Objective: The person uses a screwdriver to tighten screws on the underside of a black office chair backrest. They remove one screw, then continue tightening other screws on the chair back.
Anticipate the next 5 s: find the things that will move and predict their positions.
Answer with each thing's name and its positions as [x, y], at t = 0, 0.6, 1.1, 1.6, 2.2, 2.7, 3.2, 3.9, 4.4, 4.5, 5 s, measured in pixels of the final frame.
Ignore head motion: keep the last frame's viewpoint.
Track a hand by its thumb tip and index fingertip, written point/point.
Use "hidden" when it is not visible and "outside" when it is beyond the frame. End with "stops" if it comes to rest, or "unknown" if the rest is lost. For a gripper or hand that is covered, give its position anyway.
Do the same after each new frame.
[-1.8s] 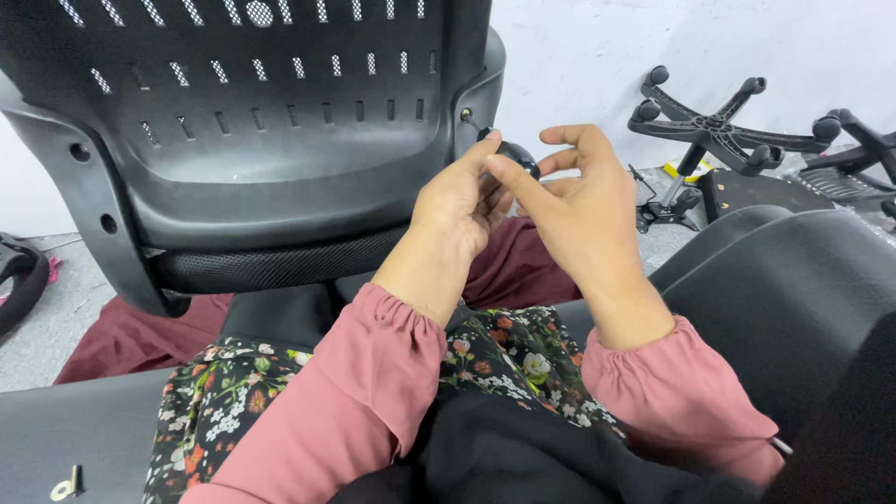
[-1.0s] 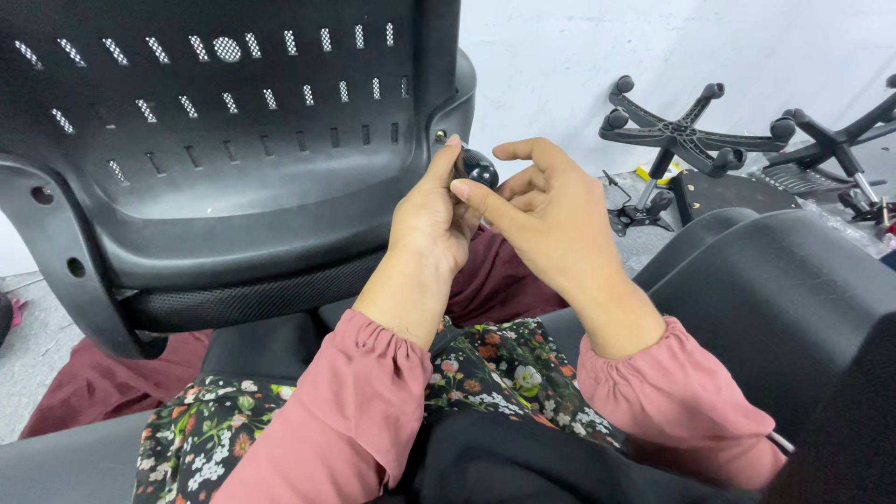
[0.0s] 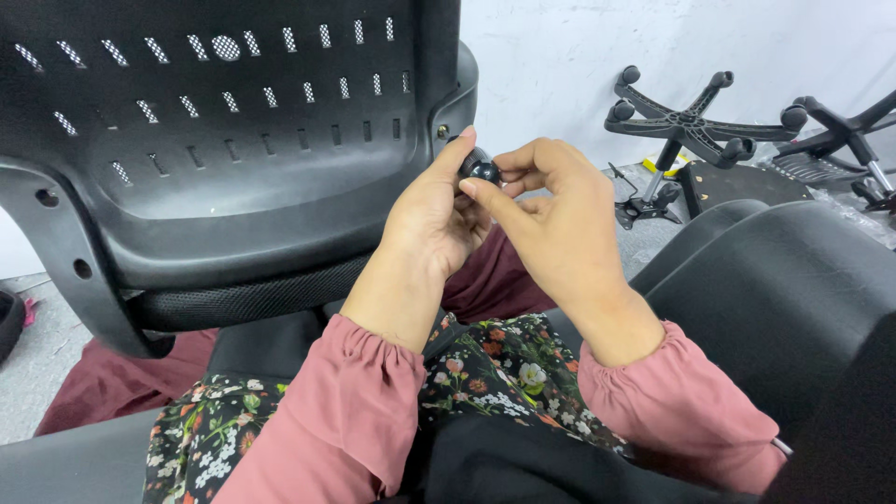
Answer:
left hand: [467, 124]/[471, 158] [462, 133]/[470, 149] [466, 139]/[476, 152] [477, 136]/[482, 160] [478, 133]/[478, 154] [482, 142]/[479, 155] [477, 141]/[476, 158] [471, 141]/[467, 163] [470, 147]/[480, 161] [472, 147]/[479, 160] [467, 141]/[474, 160]
right hand: [470, 187]/[498, 164] [469, 180]/[491, 140] [471, 185]/[503, 146] [473, 191]/[497, 164] [479, 192]/[491, 155] [479, 187]/[493, 157] [470, 189]/[505, 174] [471, 194]/[485, 156] [466, 196]/[497, 147] [475, 190]/[505, 153] [470, 193]/[496, 155]

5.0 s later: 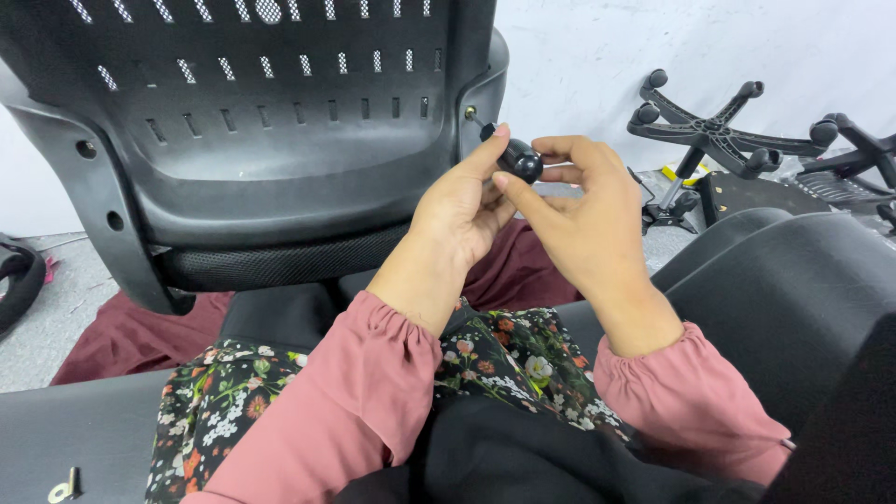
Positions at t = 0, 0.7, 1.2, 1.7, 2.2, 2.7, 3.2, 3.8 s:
left hand: [501, 130]/[506, 151] [489, 136]/[509, 157] [506, 136]/[517, 155] [490, 122]/[504, 161] [502, 132]/[519, 165] [501, 135]/[507, 153] stops
right hand: [504, 179]/[533, 145] [506, 188]/[542, 150] [519, 196]/[524, 140] [512, 184]/[519, 128] [515, 187]/[516, 137] [510, 169]/[549, 150] [503, 185]/[535, 145] [513, 195]/[531, 141]

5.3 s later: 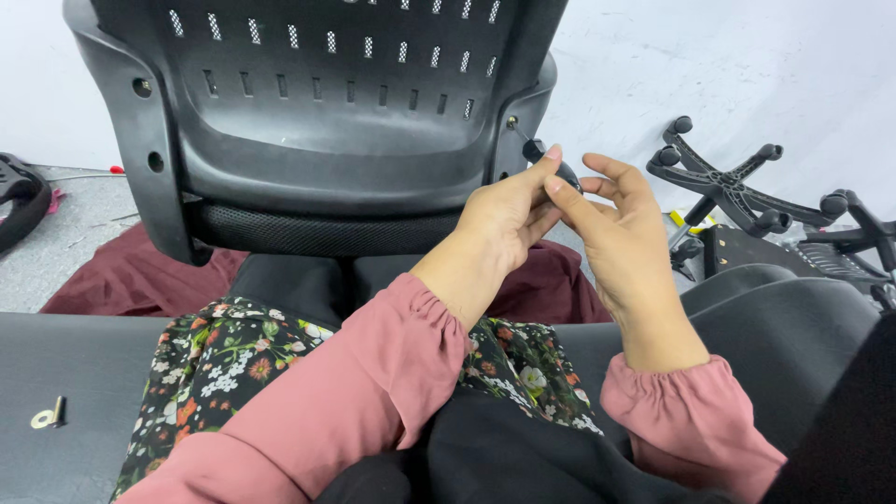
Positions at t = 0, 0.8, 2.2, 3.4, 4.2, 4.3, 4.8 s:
black-handled screwdriver: [547, 161] [553, 170] [539, 185] [539, 182] [538, 184] [537, 181] [530, 177]
left hand: [559, 150]/[554, 170] [547, 164]/[556, 176] [536, 180]/[541, 193] [474, 186]/[481, 191] [464, 191]/[476, 197] [480, 198]/[488, 203] [532, 211]/[513, 190]
right hand: [561, 189]/[585, 161] [573, 186]/[587, 168] [572, 180]/[554, 197] [524, 207]/[541, 180] [524, 206]/[541, 186] [531, 193]/[542, 185] [532, 181]/[543, 163]

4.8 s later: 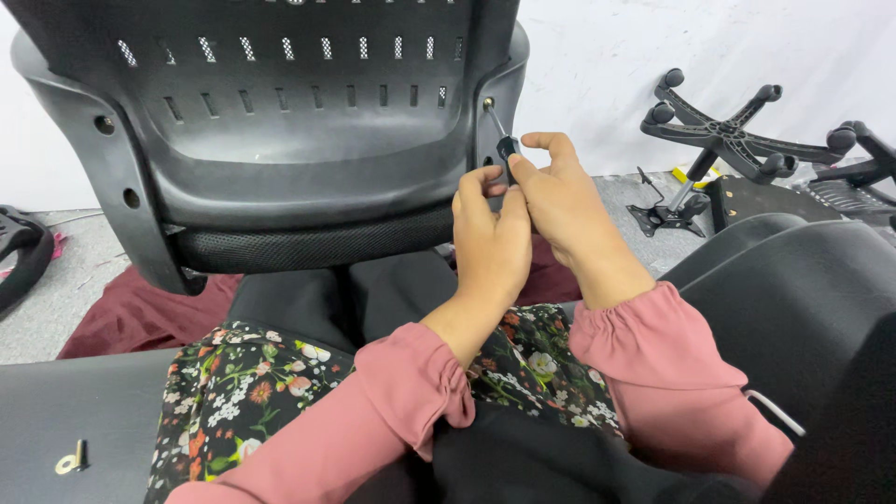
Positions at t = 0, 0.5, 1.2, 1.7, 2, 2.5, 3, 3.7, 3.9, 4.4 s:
black-handled screwdriver: [511, 154] [511, 163] [505, 153] [494, 148] [495, 149] [484, 145] [487, 143] [488, 141] [484, 156] [483, 144]
left hand: [515, 191]/[494, 171] [555, 224]/[516, 184] [526, 176]/[540, 207] [494, 158]/[516, 209] [490, 149]/[514, 224] [493, 156]/[509, 224] [498, 155]/[492, 229] [487, 148]/[501, 225] [516, 166]/[476, 214] [490, 145]/[486, 196]
right hand: [512, 159]/[523, 138] [507, 166]/[519, 155] [528, 154]/[510, 179] [526, 149]/[483, 175] [510, 145]/[480, 171] [525, 146]/[481, 163] [517, 154]/[494, 161] [508, 142]/[494, 154] [500, 135]/[483, 156] [510, 156]/[495, 161]

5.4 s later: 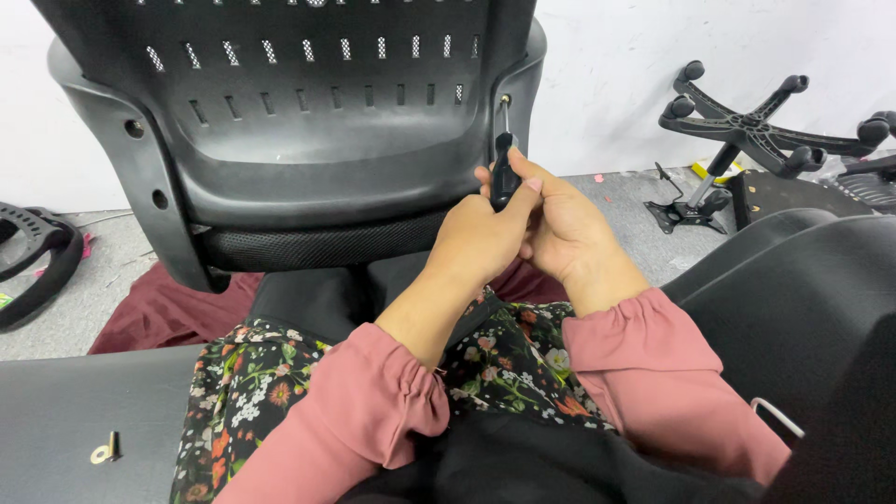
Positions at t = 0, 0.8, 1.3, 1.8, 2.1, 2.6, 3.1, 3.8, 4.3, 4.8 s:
black-handled screwdriver: [503, 160] [504, 154] [500, 148] [514, 154] [510, 153] [517, 156] [537, 165] [548, 136] [567, 160] [551, 53]
left hand: [541, 175]/[526, 227] [532, 167]/[526, 222] [525, 149]/[488, 195] [511, 150]/[543, 217] [570, 170]/[497, 199] [513, 153]/[557, 217] [517, 173]/[537, 243] [397, 237]/[339, 136] [391, 228]/[334, 142] [394, 225]/[336, 148]
right hand: [520, 154]/[497, 175] [524, 123]/[525, 159] [531, 146]/[514, 153] [528, 139]/[474, 167] [522, 133]/[509, 149] [528, 137]/[485, 163] [533, 145]/[534, 157] [542, 154]/[542, 120] [567, 162]/[566, 179] [532, 65]/[537, 42]

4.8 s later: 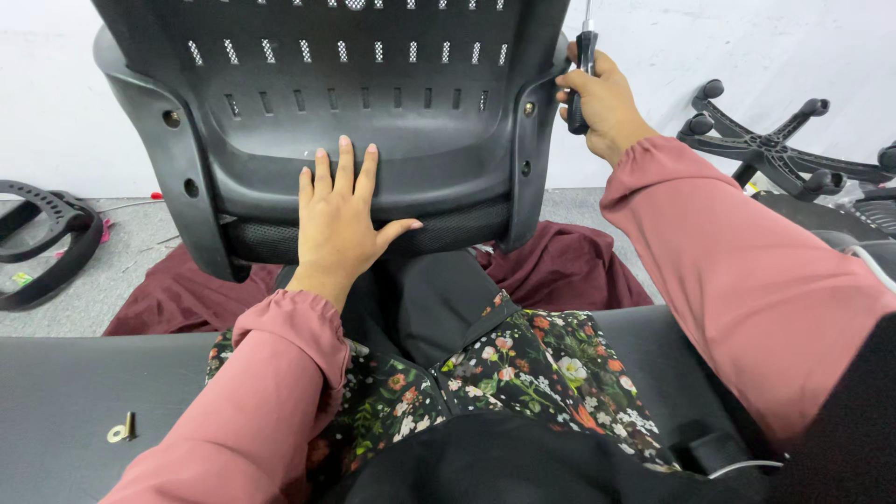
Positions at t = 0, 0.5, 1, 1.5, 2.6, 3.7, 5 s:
black-handled screwdriver: [582, 62] [574, 49] [573, 52] [578, 75] [595, 181] [583, 171] [570, 179]
left hand: [418, 224]/[367, 147] [420, 226]/[369, 148] [417, 227]/[367, 149] [422, 228]/[370, 154] [464, 227]/[467, 170] [467, 232]/[457, 171] [461, 227]/[460, 167]
right hand: [562, 73]/[569, 50] [561, 40]/[560, 48] [561, 40]/[569, 50] [563, 67]/[571, 67] [579, 175]/[578, 182] [589, 170]/[577, 171] [584, 165]/[564, 177]

